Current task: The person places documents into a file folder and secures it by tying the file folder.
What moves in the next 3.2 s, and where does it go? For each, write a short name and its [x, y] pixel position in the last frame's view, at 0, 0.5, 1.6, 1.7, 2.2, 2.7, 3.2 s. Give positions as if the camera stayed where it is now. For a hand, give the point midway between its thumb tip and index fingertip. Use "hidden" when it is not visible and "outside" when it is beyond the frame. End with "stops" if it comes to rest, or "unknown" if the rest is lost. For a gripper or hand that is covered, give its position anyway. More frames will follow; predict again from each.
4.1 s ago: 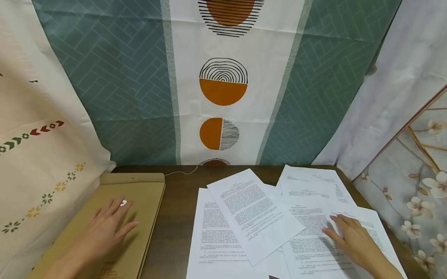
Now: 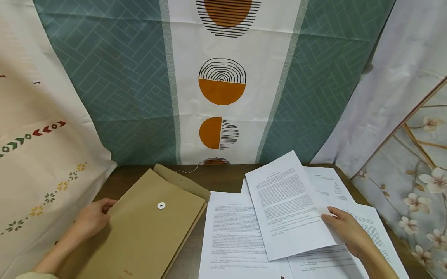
brown kraft file folder: [133, 236] [141, 231] [158, 237] [159, 238] [161, 242] stops
white printed sheet: [288, 204] [299, 207] [310, 212] [310, 212] [304, 216] [297, 226] [296, 229]
left hand: [109, 209] [120, 201] [145, 202] [148, 202] [156, 203] [164, 205] [201, 224]
right hand: [321, 212] [334, 219] [336, 234] [335, 236] [327, 244] [325, 250] [323, 254]

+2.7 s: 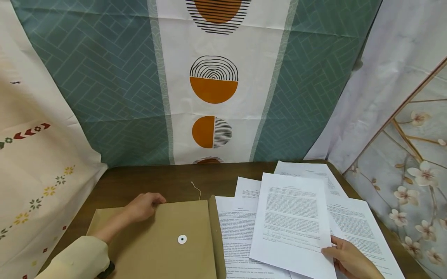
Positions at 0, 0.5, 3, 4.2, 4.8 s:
white printed sheet: [292, 222] [290, 226] hidden [281, 232] [280, 232]
left hand: [157, 206] [196, 225] [207, 255] [209, 253] [209, 251]

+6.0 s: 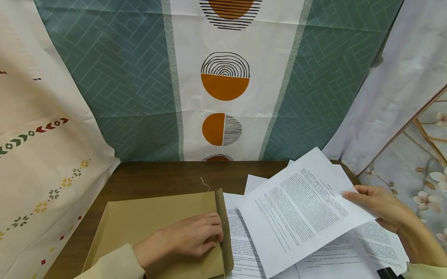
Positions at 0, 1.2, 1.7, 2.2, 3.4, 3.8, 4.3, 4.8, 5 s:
white printed sheet: [302, 209] [274, 197] [272, 212] [278, 209] [259, 214] [248, 217] [244, 217] [236, 221] [236, 219]
left hand: [215, 244] [216, 238] [218, 236] [217, 234] [216, 234] [217, 236] [220, 237] stops
right hand: [342, 196] [316, 193] [308, 207] [311, 205] [292, 215] [279, 218] [259, 212] [240, 223] [239, 223]

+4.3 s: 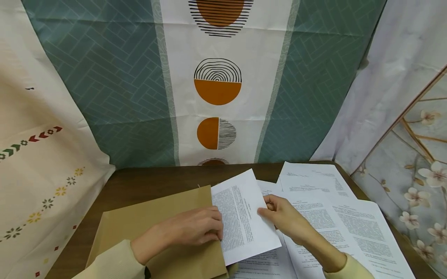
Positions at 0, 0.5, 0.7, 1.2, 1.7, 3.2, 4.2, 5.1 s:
brown kraft file folder: [159, 241] [160, 241] [161, 240] [161, 240] [163, 240] [162, 244] [158, 247] [155, 250]
left hand: [216, 240] [217, 241] [218, 240] [218, 237] [218, 237] [217, 245] [213, 247] [209, 252]
right hand: [254, 213] [236, 225] [234, 226] [231, 227] [235, 220] [221, 238] [214, 246] [248, 216]

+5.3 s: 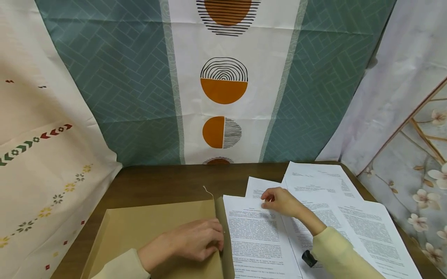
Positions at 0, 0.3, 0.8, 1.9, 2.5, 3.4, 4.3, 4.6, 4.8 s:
white printed sheet: [258, 243] [258, 243] [258, 243] [255, 242] [258, 241] [261, 256] [299, 223] [296, 205] [288, 200]
right hand: [259, 205] [257, 203] [253, 209] [252, 206] [253, 198] [259, 198] [335, 194] [340, 190] [334, 187]

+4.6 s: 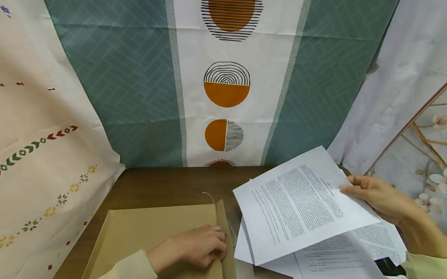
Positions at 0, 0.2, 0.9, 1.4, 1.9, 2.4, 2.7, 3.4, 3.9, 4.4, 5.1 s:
brown kraft file folder: [162, 249] [162, 249] [161, 248] [159, 245] [158, 244] [161, 243] [165, 244] [169, 242] stops
white printed sheet: [299, 204] [292, 199] [280, 196] [277, 200] [274, 212] [270, 219] [260, 227] [251, 232] [247, 236] [245, 236] [238, 237]
left hand: [213, 259] [214, 260] [214, 253] [213, 249] [213, 242] [217, 241] [220, 242] [223, 244] stops
right hand: [341, 192] [336, 190] [317, 188] [314, 191] [310, 202] [304, 209] [293, 223] [270, 233] [260, 243] [254, 236] [238, 239]

